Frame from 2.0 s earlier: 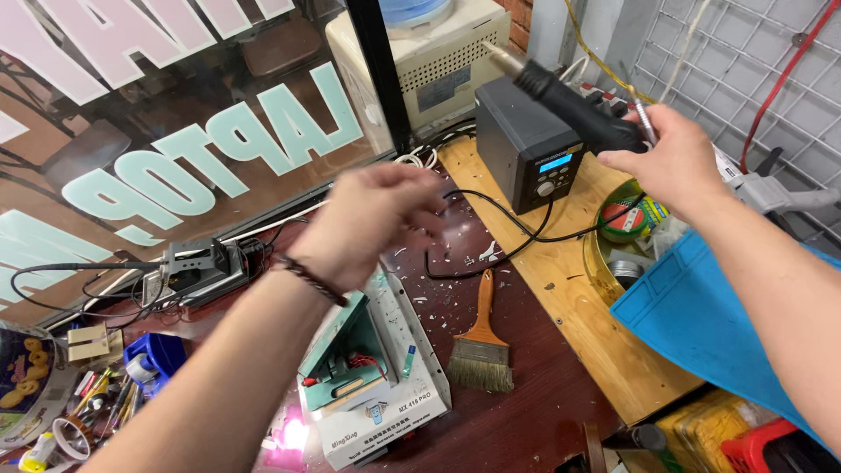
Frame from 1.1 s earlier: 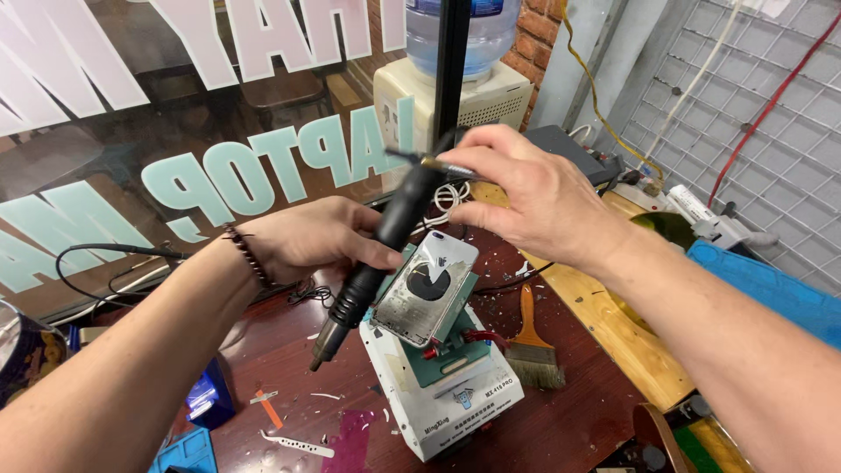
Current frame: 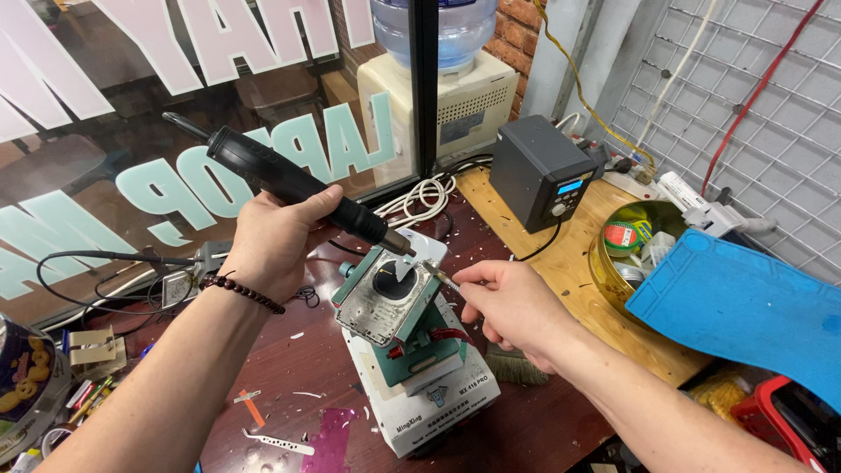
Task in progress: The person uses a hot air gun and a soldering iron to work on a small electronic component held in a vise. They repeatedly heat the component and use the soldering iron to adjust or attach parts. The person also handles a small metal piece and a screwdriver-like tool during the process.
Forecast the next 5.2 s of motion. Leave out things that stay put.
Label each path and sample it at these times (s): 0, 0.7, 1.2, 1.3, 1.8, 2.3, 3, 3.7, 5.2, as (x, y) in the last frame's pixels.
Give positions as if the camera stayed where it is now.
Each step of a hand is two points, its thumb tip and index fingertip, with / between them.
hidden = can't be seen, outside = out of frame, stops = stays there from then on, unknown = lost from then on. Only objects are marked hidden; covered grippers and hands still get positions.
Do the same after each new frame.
left hand: (331, 194)/(321, 198) (341, 187)/(331, 191) (341, 190)/(335, 195) (346, 183)/(337, 186) (346, 187)/(338, 191) (340, 191)/(332, 195) (350, 188)/(341, 193) (350, 189)/(341, 193) (340, 193)/(331, 193)
right hand: (465, 292)/(455, 284) (462, 296)/(453, 289) (450, 302)/(453, 298) (454, 303)/(457, 300) (459, 295)/(448, 284) (460, 292)/(451, 286) (461, 293)/(452, 287) (462, 291)/(452, 288) (452, 281)/(447, 282)

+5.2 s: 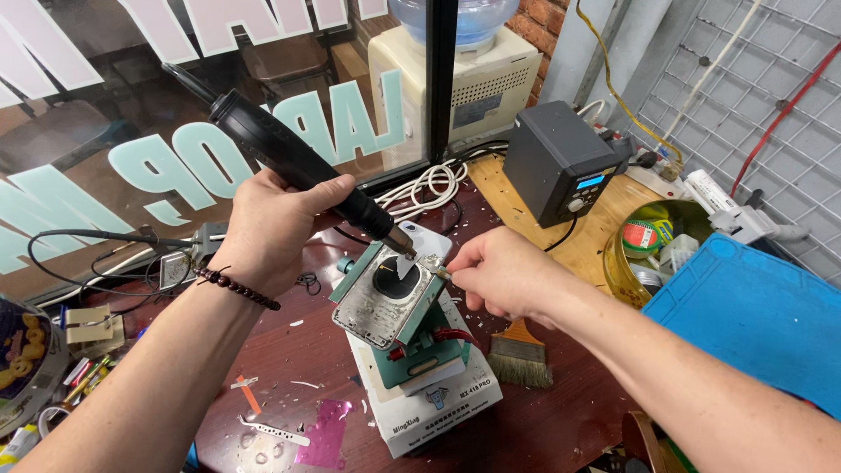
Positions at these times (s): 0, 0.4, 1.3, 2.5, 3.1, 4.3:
left hand: (344, 179)/(335, 178) (339, 186)/(326, 185) (338, 174)/(334, 174) (336, 175)/(319, 163) (344, 176)/(327, 161) (343, 172)/(325, 154)

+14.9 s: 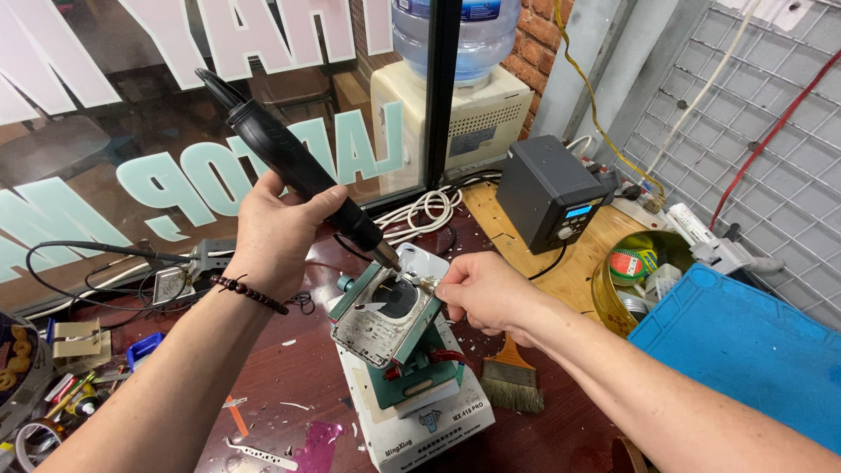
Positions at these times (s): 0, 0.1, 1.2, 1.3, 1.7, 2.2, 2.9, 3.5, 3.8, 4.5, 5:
black hot air gun: (306, 176) (307, 175) (305, 173) (304, 173) (298, 174) (292, 178) (291, 173) (291, 176) (292, 176) (280, 172) (276, 175)
left hand: (339, 192)/(324, 178) (341, 192)/(324, 176) (337, 187)/(321, 173) (336, 187)/(320, 174) (330, 189)/(315, 176) (325, 191)/(312, 176) (323, 188)/(308, 176) (325, 191)/(310, 180) (325, 190)/(310, 178) (314, 185)/(297, 171) (313, 190)/(296, 176)
right hand: (441, 292)/(446, 297) (441, 292)/(446, 297) (441, 294)/(455, 297) (444, 302)/(462, 301) (451, 301)/(465, 306) (446, 295)/(457, 299) (458, 278)/(456, 305) (448, 297)/(448, 296) (437, 296)/(440, 298) (448, 285)/(447, 292) (445, 293)/(441, 289)

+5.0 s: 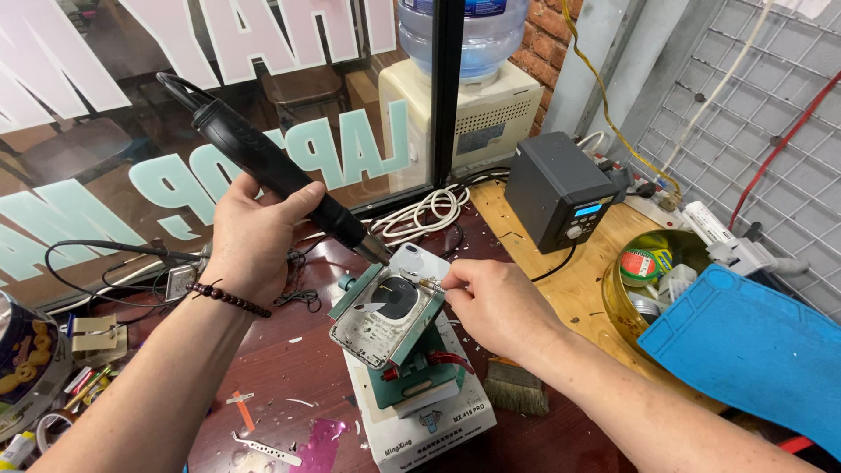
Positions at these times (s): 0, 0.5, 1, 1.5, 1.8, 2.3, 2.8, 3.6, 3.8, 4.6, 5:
black hot air gun: (281, 175) (282, 177) (288, 180) (293, 178) (300, 173) (299, 173) (286, 173) (305, 170) stops
left hand: (317, 189)/(301, 176) (315, 191)/(300, 178) (322, 193)/(308, 181) (327, 192)/(312, 180) (334, 187)/(320, 174) (332, 185)/(318, 173) (322, 185)/(306, 173) (340, 187)/(325, 172) (338, 184)/(324, 169) (332, 189)/(318, 172) (339, 184)/(325, 167)
right hand: (449, 292)/(446, 288) (444, 292)/(443, 291) (441, 294)/(441, 292) (438, 295)/(441, 295) (463, 283)/(464, 288) (449, 289)/(448, 287) (440, 287)/(441, 284) (444, 294)/(444, 290) (443, 298)/(446, 296) (450, 292)/(448, 296) (451, 293)/(455, 290)

